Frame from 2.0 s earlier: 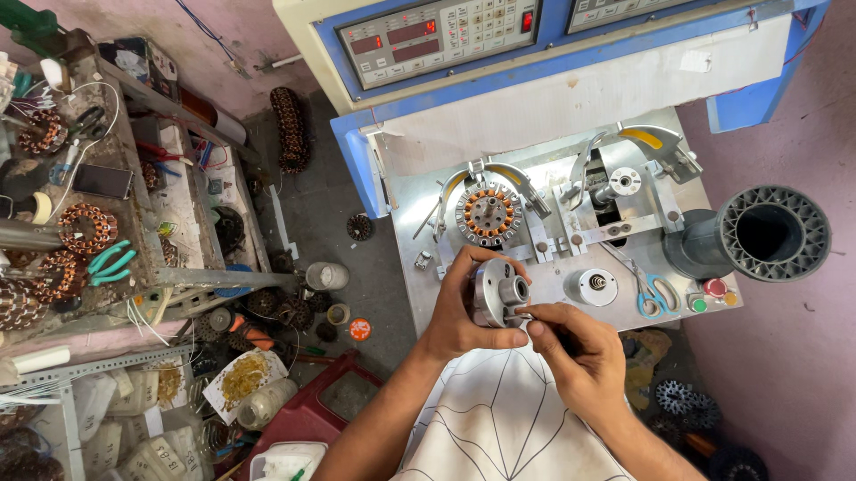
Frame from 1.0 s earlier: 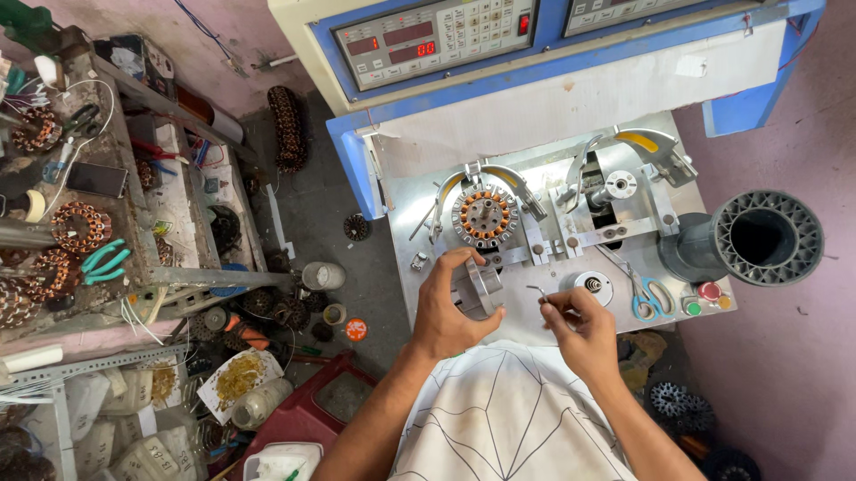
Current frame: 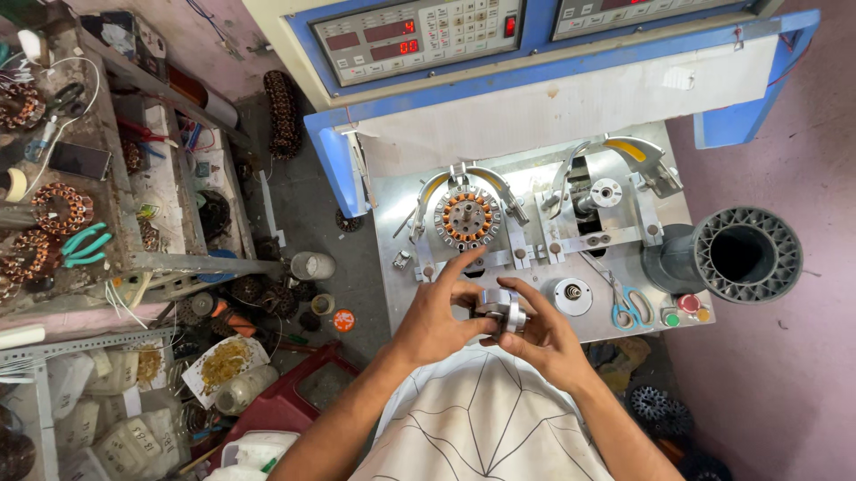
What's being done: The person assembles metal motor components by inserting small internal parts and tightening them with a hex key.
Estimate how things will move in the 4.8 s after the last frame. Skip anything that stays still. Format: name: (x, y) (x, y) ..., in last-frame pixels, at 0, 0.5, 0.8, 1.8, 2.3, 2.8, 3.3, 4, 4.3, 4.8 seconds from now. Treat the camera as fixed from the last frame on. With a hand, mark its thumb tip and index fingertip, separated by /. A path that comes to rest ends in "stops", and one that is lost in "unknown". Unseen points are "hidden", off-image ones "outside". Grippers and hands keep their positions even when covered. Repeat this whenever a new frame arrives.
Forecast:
round steel fixture head: (503, 311) (508, 301) (506, 308) (535, 348) (538, 367) (531, 365) (503, 338) (480, 254) (498, 251) (589, 275)
left hand: (495, 329)/(483, 251) (501, 324)/(490, 253) (487, 319)/(475, 251) (522, 377)/(521, 287) (525, 385)/(518, 316) (514, 377)/(504, 315) (460, 345)/(501, 269) (481, 231)/(507, 244) (459, 219)/(503, 232) (544, 239)/(589, 235)
right hand: (501, 340)/(501, 281) (506, 335)/(504, 279) (514, 340)/(513, 282) (516, 387)/(557, 321) (530, 413)/(571, 346) (524, 411)/(564, 338) (523, 358)/(504, 302) outside outside (697, 173)/(695, 131)

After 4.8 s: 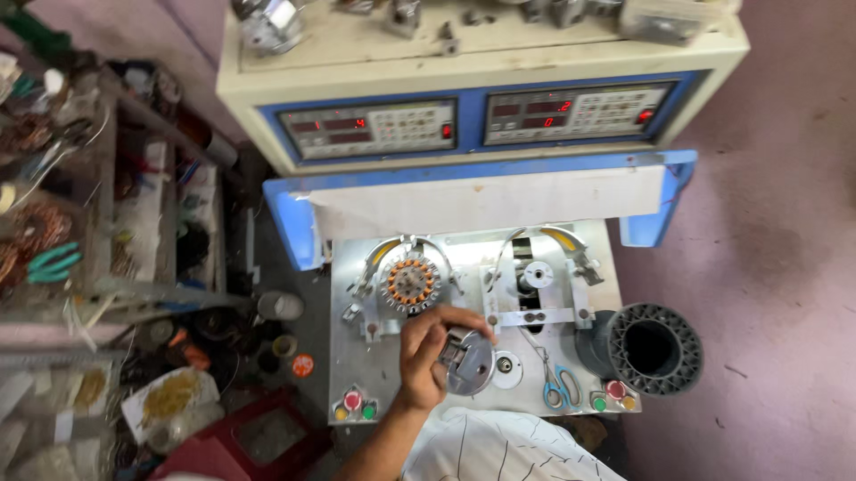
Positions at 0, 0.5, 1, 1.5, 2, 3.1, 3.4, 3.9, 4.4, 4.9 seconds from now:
round steel fixture head: (465, 361) (447, 343) (453, 345) (446, 372) (460, 415) (426, 363) (435, 363) (450, 363) (518, 396) (519, 370)
rectangular metal block: outside (799, 324) (520, 377) (598, 375) (506, 435) outside outside hidden hidden hidden
left hand: (428, 325)/(473, 325) (398, 313)/(434, 311) (410, 325)/(445, 312) (401, 334)/(463, 307) (417, 388)/(477, 314) (400, 315)/(458, 331) (407, 299)/(451, 332) (452, 347)/(460, 333) (530, 385)/(517, 363) (517, 371)/(505, 339)
right hand: (540, 286)/(543, 251) (542, 352)/(557, 304) (502, 392)/(524, 341) (550, 405)/(569, 376) (469, 437)/(476, 398) outside outside (601, 331)/(599, 306) (529, 403)/(525, 389) (524, 386)/(535, 389)

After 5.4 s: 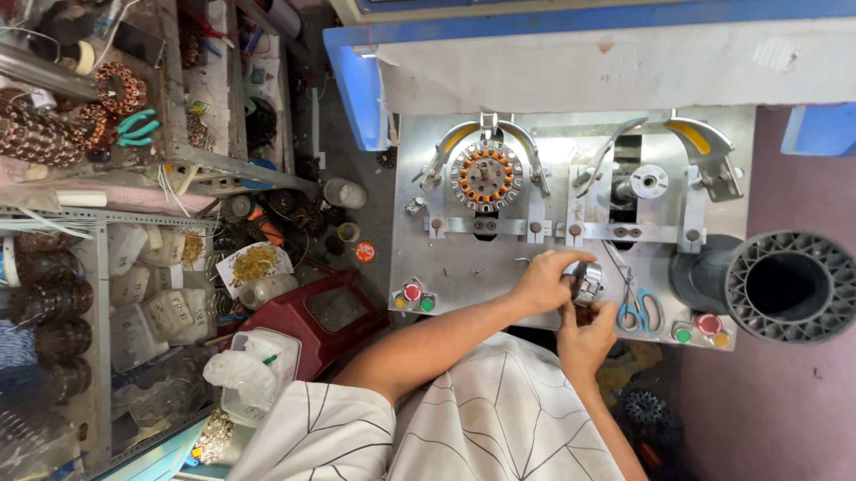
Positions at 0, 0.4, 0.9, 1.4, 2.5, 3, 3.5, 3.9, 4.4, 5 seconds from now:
small L-shaped hex key: (523, 261) (523, 261) (523, 261) (523, 261) (523, 261) (523, 261) (538, 276) (530, 285) (648, 310) (612, 282)
left hand: (567, 278)/(590, 258) (492, 262)/(497, 254) (374, 207)/(367, 187) (402, 158)/(406, 149) (584, 274)/(582, 271) (580, 259)/(574, 234) (545, 275)/(558, 268) (562, 293)/(558, 280) (598, 292)/(607, 255) (615, 301)/(621, 251)
right hand: (566, 298)/(585, 308) (529, 305)/(544, 308) (419, 262)/(414, 255) (435, 290)/(441, 285) (622, 287)/(627, 281) (652, 267)/(661, 264) (655, 285)/(663, 287) (614, 345)/(620, 338) (661, 301)/(673, 298) (637, 287)/(641, 271)

